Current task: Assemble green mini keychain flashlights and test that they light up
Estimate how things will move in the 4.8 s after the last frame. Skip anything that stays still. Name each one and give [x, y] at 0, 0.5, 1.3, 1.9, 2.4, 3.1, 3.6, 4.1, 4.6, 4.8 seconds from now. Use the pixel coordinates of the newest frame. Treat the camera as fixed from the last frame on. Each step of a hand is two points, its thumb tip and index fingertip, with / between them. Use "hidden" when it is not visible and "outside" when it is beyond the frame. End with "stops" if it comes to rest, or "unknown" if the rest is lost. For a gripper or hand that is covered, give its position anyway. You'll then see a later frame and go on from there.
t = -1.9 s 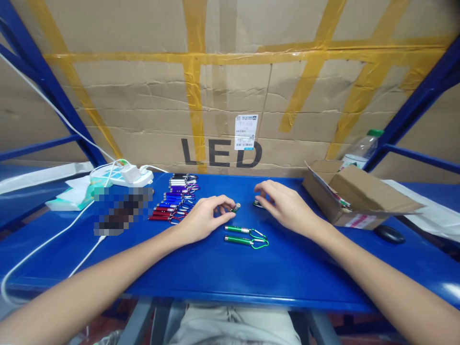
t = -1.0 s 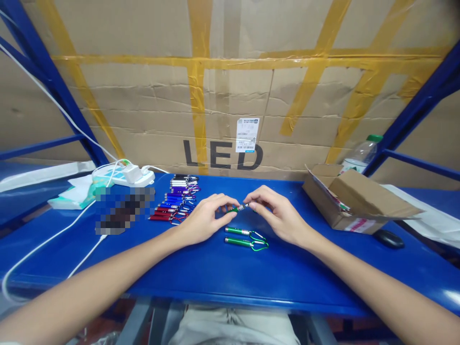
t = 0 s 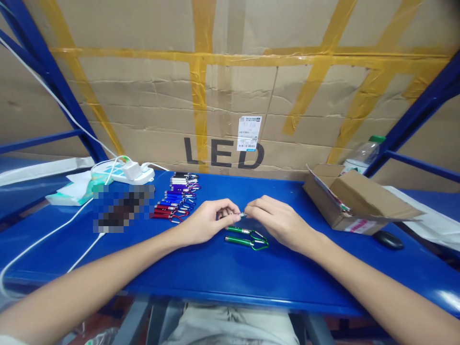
green mini flashlight: [234, 215] [236, 216] [232, 213] [228, 208] [228, 210] [226, 209] [227, 210] [228, 211] [227, 205] [226, 207]
green carabiner clip: hidden hidden hidden [258, 210] [257, 208] [253, 202] [247, 209] [246, 209] [246, 208] [246, 205]
silver flashlight end cap: [243, 215] [242, 218] [242, 215] [238, 208] [239, 210] [237, 209] [238, 212] [239, 213] [238, 208] [237, 207]
left hand: [243, 217]/[240, 217] [237, 220]/[235, 218] [241, 216]/[239, 215] [235, 211]/[234, 208] [237, 211]/[237, 212] [235, 211]/[235, 210] [237, 213]/[237, 212] [239, 215]/[239, 213] [237, 209]/[237, 207] [236, 208]/[234, 207]
right hand: [254, 215]/[246, 219] [240, 219]/[246, 220] [246, 213]/[250, 221] [261, 208]/[263, 210] [265, 208]/[267, 213] [256, 202]/[258, 209] [248, 214]/[242, 210] [247, 214]/[242, 210] [244, 216]/[245, 214] [248, 212]/[241, 206]

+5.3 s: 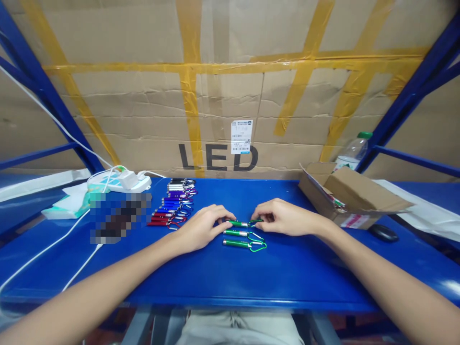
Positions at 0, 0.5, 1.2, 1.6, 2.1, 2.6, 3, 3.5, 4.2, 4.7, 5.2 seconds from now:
green mini flashlight with carabiner: [237, 243] [237, 243] [238, 238] [258, 186] [247, 209] [245, 218] [244, 223] [246, 222] [248, 208] [245, 213] [244, 214]
left hand: [233, 223]/[237, 221] [232, 223]/[236, 222] [222, 192]/[228, 199] [216, 185]/[225, 195] [207, 179]/[225, 188] [206, 179]/[226, 188] [204, 179]/[226, 188] [208, 180]/[224, 186] stops
right hand: [257, 226]/[252, 227] [259, 231]/[260, 230] [240, 239]/[240, 240] [260, 188]/[253, 187] [247, 213]/[253, 224] [246, 222]/[254, 229] [244, 227]/[254, 235] [247, 224]/[257, 232] [251, 214]/[245, 213] [248, 220]/[242, 220] [247, 221]/[241, 222]

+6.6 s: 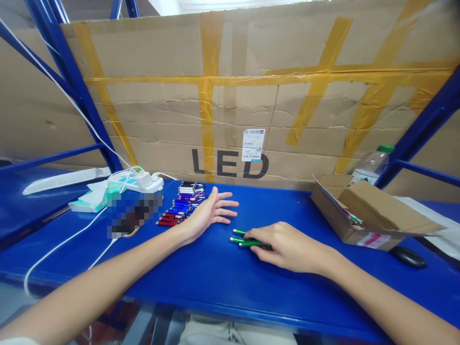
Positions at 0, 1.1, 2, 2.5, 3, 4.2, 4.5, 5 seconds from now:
green mini flashlight with carabiner: [236, 241] [246, 219] [254, 227] [256, 219] [253, 225] stops
green mini flashlight with carabiner: [251, 244] [252, 270] stops
left hand: [218, 185]/[234, 194] [219, 185]/[234, 195] [219, 184]/[234, 195] [220, 184]/[234, 196] [220, 184]/[235, 196] [220, 187]/[237, 199] stops
right hand: [253, 248]/[249, 251] [254, 226]/[244, 218] [249, 228]/[246, 234] [254, 222]/[249, 221] [253, 230]/[247, 232] [255, 231]/[241, 224] stops

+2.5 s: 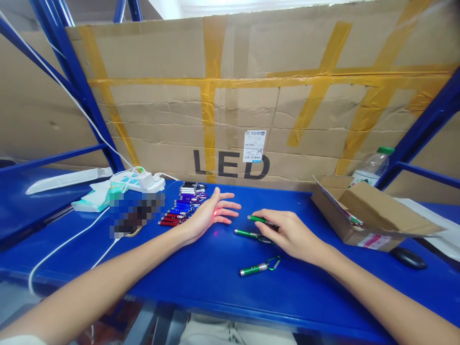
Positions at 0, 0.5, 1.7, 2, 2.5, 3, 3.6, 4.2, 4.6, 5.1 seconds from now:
green mini flashlight with carabiner: [257, 219] [255, 225] [251, 223] [251, 222] [252, 222] [252, 223] [253, 224] [253, 228] [246, 249] [249, 254]
right hand: [256, 222]/[250, 222] [254, 230]/[249, 232] [257, 232]/[243, 225] [256, 230]/[243, 222] [256, 230]/[243, 223] [257, 231]/[243, 226] [255, 232]/[245, 231] [254, 234]/[246, 234] [249, 249]/[241, 240] [253, 240]/[247, 239]

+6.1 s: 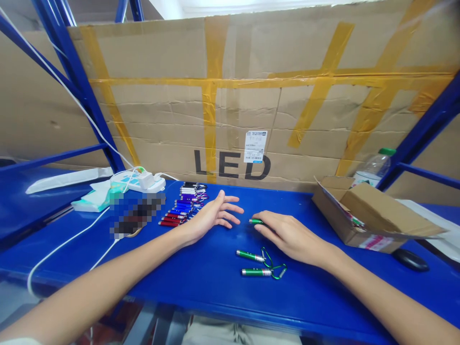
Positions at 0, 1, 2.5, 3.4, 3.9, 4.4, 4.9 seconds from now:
green mini flashlight: [257, 222] [261, 212] [256, 220] [257, 219] [256, 224] stops
right hand: [257, 227]/[255, 228] [263, 218]/[257, 215] [260, 226]/[248, 219] [260, 228]/[247, 212] [259, 232]/[246, 222] [258, 231]/[246, 223] [256, 232]/[251, 231]

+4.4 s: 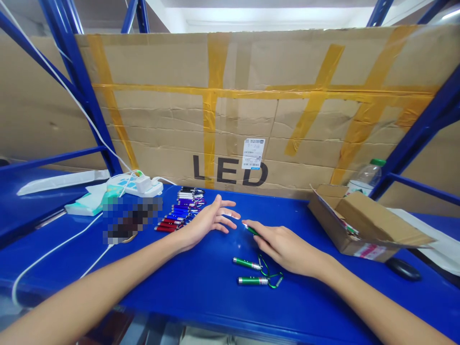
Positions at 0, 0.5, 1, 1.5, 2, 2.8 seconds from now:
green mini flashlight: [252, 230] [251, 232] [251, 234] [251, 235] [241, 259] [231, 274]
green mini flashlight with carabiner: [247, 264] [247, 264] [247, 264] [247, 264] [247, 264] [231, 280]
green mini flashlight with carabiner: [252, 281] [252, 281] [252, 281] [252, 281] [252, 281] [228, 285]
left hand: [223, 192]/[237, 205] [225, 194]/[239, 208] [225, 194]/[238, 208] [225, 194]/[239, 209] [233, 203]/[242, 215] [228, 292]/[239, 271]
right hand: [255, 238]/[243, 229] [253, 239]/[248, 238] [253, 240]/[248, 240] [254, 240]/[248, 241] [245, 260]/[244, 260] [256, 234]/[259, 242]

